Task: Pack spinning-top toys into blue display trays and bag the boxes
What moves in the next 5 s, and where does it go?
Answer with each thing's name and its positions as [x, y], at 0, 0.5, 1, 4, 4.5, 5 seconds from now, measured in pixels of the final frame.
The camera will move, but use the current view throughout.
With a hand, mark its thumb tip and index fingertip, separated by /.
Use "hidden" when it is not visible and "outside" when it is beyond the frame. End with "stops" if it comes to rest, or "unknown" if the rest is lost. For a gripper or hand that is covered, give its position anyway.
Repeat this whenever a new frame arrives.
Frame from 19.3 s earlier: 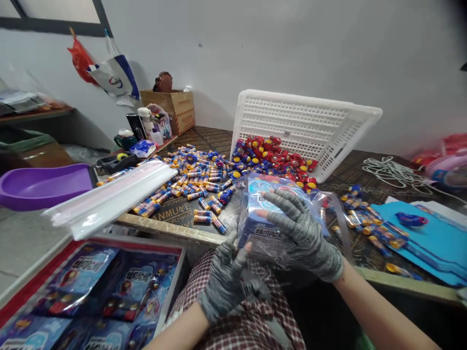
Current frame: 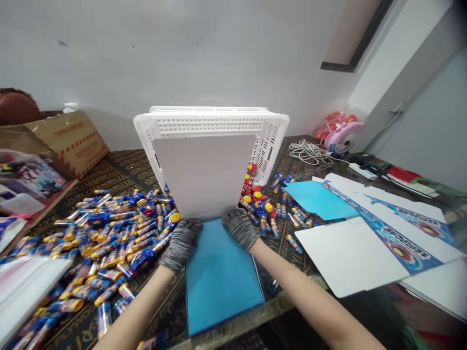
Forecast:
blue spinning-top toy: hidden hidden hidden [276, 230] [277, 243] [278, 211]
blue spinning-top toy: hidden hidden hidden [137, 281] [135, 289] [120, 288]
left hand: [196, 232]/[204, 227] [193, 247]/[198, 240] [150, 261]/[146, 252] [134, 288]/[135, 279] [133, 307]/[131, 291] [122, 296]/[113, 281]
right hand: [224, 224]/[223, 218] [237, 215]/[243, 218] unknown

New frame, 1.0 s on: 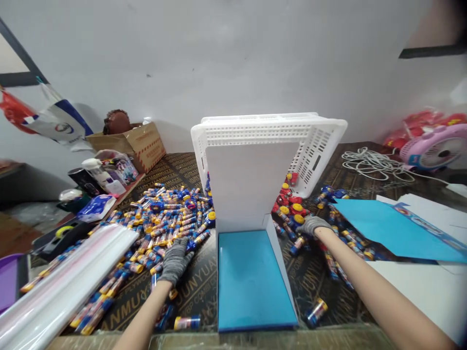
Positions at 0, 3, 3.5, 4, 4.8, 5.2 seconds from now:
blue spinning-top toy: hidden [321, 250] [321, 266] [327, 228] [265, 239] [273, 241]
blue spinning-top toy: hidden [181, 262] [180, 268] [172, 263] [253, 268] [261, 270]
left hand: [190, 249]/[188, 240] [179, 267]/[179, 260] [178, 283]/[177, 269] [173, 270]/[167, 256] [254, 284]/[257, 271] [261, 282]/[271, 279]

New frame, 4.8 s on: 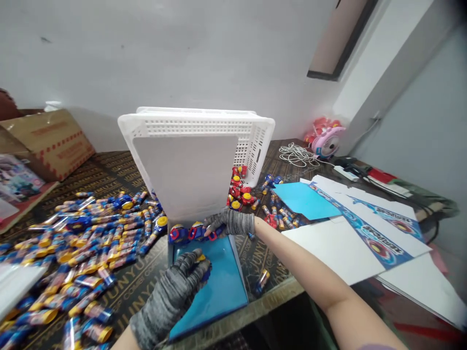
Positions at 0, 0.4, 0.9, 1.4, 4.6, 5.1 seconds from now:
blue spinning-top toy: [214, 231] [220, 232] [218, 231] [220, 221] [215, 223] [215, 223]
blue spinning-top toy: [201, 263] [210, 262] [194, 258] [203, 246] stops
blue spinning-top toy: hidden hidden hidden hidden [222, 264] [206, 266]
blue spinning-top toy: hidden hidden hidden hidden [114, 292] [175, 318]
left hand: [203, 279]/[206, 265] [210, 274]/[220, 268] [196, 263]/[201, 251] [210, 255]/[210, 246] [119, 288]/[122, 278] [169, 323]/[170, 298]
right hand: [216, 239]/[203, 237] [222, 237]/[212, 233] [223, 235]/[212, 230] [222, 222]/[212, 219] [214, 269]/[223, 249] [205, 278]/[207, 251]

